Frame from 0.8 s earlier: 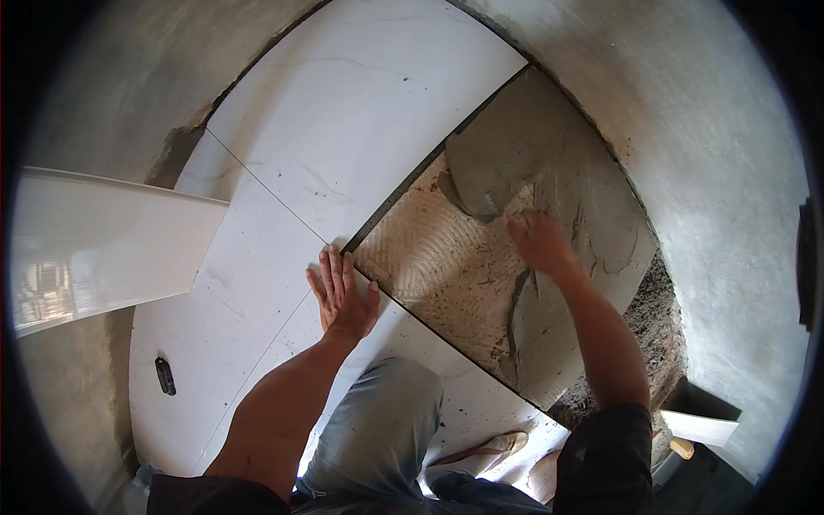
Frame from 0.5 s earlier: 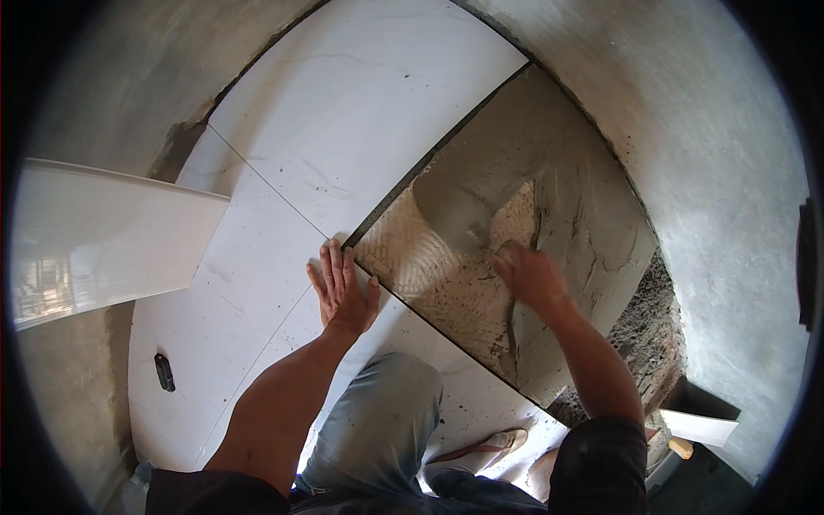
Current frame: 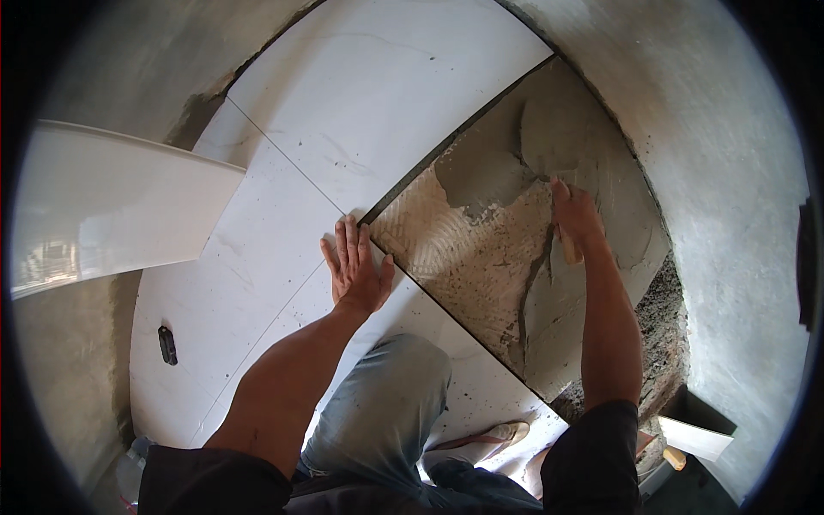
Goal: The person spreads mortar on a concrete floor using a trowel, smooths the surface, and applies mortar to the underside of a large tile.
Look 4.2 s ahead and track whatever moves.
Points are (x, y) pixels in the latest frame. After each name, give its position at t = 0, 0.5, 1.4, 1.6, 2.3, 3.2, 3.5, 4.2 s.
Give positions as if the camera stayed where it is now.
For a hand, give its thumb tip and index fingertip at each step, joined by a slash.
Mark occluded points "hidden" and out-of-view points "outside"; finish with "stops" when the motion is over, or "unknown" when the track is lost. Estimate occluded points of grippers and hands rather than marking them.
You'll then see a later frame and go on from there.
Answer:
mortar trowel with wooden handle: (546, 178) (503, 194) (497, 201) (499, 197) (476, 219) (528, 278) (560, 238) (558, 247)
right hand: (554, 183)/(556, 203) (518, 211)/(536, 212) (512, 229)/(530, 224) (513, 221)/(528, 223) (492, 237)/(509, 238) (539, 305)/(551, 294) (565, 257)/(571, 263) (568, 268)/(578, 267)

